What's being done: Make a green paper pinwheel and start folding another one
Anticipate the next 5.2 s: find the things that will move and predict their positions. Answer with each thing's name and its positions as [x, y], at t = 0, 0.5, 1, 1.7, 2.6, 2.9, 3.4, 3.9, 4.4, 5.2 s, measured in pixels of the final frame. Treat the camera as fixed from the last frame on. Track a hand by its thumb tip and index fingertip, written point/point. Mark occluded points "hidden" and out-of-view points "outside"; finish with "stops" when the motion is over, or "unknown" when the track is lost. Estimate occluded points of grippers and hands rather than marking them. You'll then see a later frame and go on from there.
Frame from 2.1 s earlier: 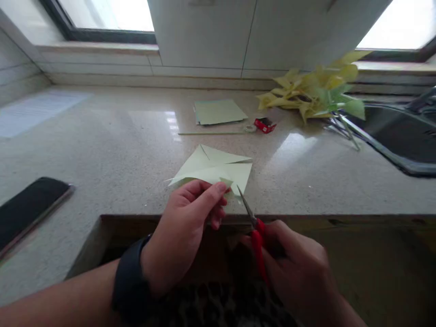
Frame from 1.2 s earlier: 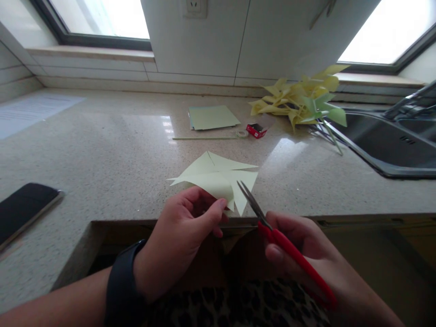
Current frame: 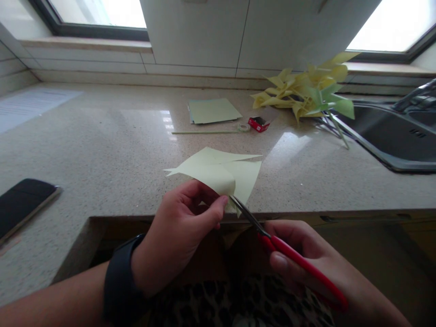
red-handled scissors: [272, 241] [276, 239] [282, 225] [261, 181] [272, 202] [262, 196] [261, 195] [260, 195] [260, 194] [297, 161]
green paper square with diagonal cuts: [219, 172] [221, 172] [232, 177] [232, 166] [231, 172] [229, 170] [229, 177] stops
left hand: [232, 199]/[228, 201] [231, 197]/[227, 202] [228, 189]/[225, 197] [231, 190]/[231, 186] [220, 176]/[219, 177] [215, 172]/[214, 173] stops
right hand: [268, 266]/[261, 259] [270, 262]/[279, 263] [262, 240]/[276, 247] [234, 196]/[245, 189] [273, 218]/[277, 222] [261, 205]/[270, 216] [256, 207]/[269, 218] [256, 205]/[268, 216] [256, 208]/[267, 218] [259, 176]/[262, 183]

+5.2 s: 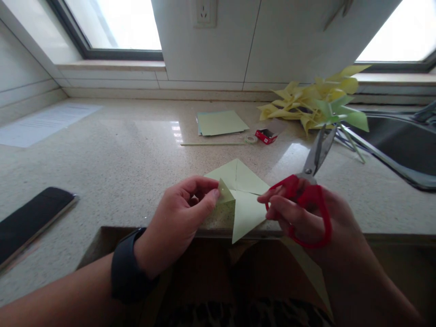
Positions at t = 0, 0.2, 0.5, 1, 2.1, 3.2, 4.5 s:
red-handled scissors: [307, 182] [266, 179] [256, 182] [252, 186] [251, 191] [247, 195] [250, 174]
green paper square with diagonal cuts: [237, 191] [237, 183] [234, 182] [232, 182] [230, 182] [229, 184] [226, 178]
left hand: [223, 190]/[222, 188] [226, 194]/[223, 192] [223, 186]/[230, 197] [229, 196]/[231, 202] [232, 207]/[229, 209] [225, 213]/[228, 214] [211, 183]/[220, 188]
right hand: [267, 195]/[270, 201] [234, 199]/[248, 192] [229, 201]/[242, 193] [229, 202]/[240, 195] [232, 209]/[241, 200] [229, 214]/[242, 205] [225, 187]/[235, 185]

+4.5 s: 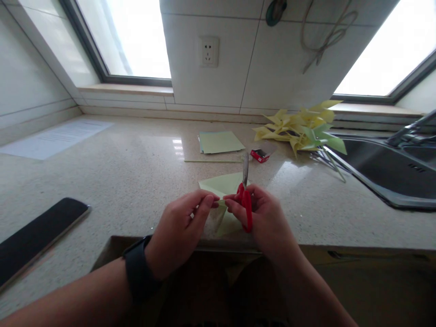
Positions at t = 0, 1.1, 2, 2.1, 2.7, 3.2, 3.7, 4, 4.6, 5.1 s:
red-handled scissors: [245, 191] [275, 219] [298, 240] [301, 242] [295, 250] [291, 247] [293, 245] [287, 238] [261, 214] [252, 207]
green paper square with diagonal cuts: [225, 193] [239, 194] [239, 203] [240, 205] [242, 209] [241, 206] [243, 206] [237, 203] [239, 203] [236, 199]
left hand: [213, 198]/[219, 202] [221, 227]/[233, 221] [246, 262]/[248, 241] [245, 260]/[247, 242] [250, 258]/[247, 251] [248, 260]/[249, 244] [234, 244]/[238, 223] [237, 232]/[234, 225] [231, 216]/[228, 221] [235, 220]/[230, 224]
right hand: [224, 202]/[233, 200] [270, 228]/[276, 223] [278, 248]/[276, 247] [278, 251]/[277, 250] [261, 255]/[274, 246] [259, 250]/[265, 245] [262, 247]/[267, 244] [263, 243]/[263, 239] [243, 227]/[249, 225] [230, 221]/[240, 217]

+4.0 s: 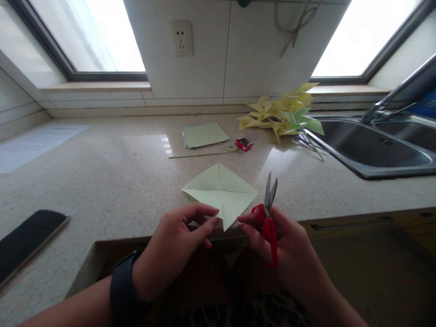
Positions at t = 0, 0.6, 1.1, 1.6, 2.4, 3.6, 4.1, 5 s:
red-handled scissors: [267, 218] [242, 200] [234, 194] [234, 191] [232, 194] [223, 197] [226, 196] [227, 193]
green paper square with diagonal cuts: [220, 193] [221, 192] [218, 189] [219, 187] [217, 188] [207, 185] stops
left hand: [221, 220]/[220, 214] [213, 205]/[212, 210] [217, 209]/[214, 213] [214, 205]/[211, 203] [214, 205]/[205, 207] [219, 207]/[214, 212] [216, 207]/[212, 216] [218, 214]/[215, 217]
right hand: [245, 226]/[246, 222] [225, 214]/[231, 212] [213, 210]/[223, 205] [213, 208]/[225, 205] [210, 212]/[223, 207] [212, 215]/[219, 205] [215, 217]/[220, 205] [215, 217]/[223, 204]

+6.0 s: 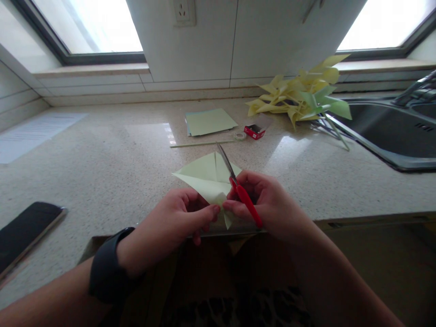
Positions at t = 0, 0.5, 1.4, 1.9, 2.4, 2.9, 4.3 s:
red-handled scissors: [237, 185] [261, 224] [303, 187] [245, 191] [248, 191] [247, 189] [265, 239]
left hand: [226, 208]/[220, 214] [221, 201]/[215, 213] [221, 202]/[215, 214] [224, 205]/[218, 213] [226, 207]/[222, 214] [225, 207]/[217, 219] [219, 198]/[213, 212]
right hand: [220, 213]/[230, 197] [249, 250]/[263, 246] [271, 196]/[276, 208] [222, 210]/[235, 205] [223, 210]/[236, 204] [221, 213]/[235, 203] [250, 265]/[266, 263]

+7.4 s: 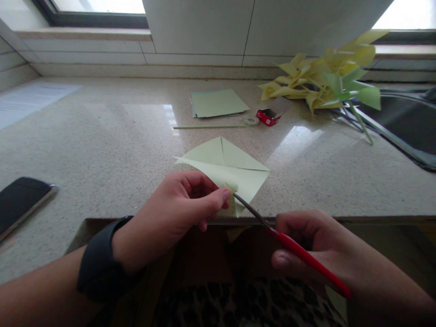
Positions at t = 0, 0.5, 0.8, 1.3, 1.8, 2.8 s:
red-handled scissors: [279, 236] [278, 237] [279, 236] [307, 168] [272, 175] [267, 173]
left hand: [236, 193]/[227, 205] [237, 195]/[226, 205] [237, 194]/[228, 204] [238, 200]/[225, 210] [238, 201]/[227, 206] [245, 205]/[238, 207]
right hand: [265, 270]/[284, 260] [264, 273]/[282, 261] [270, 275]/[289, 261] [261, 182]/[274, 192] [240, 197]/[261, 195] [236, 206]/[253, 195]

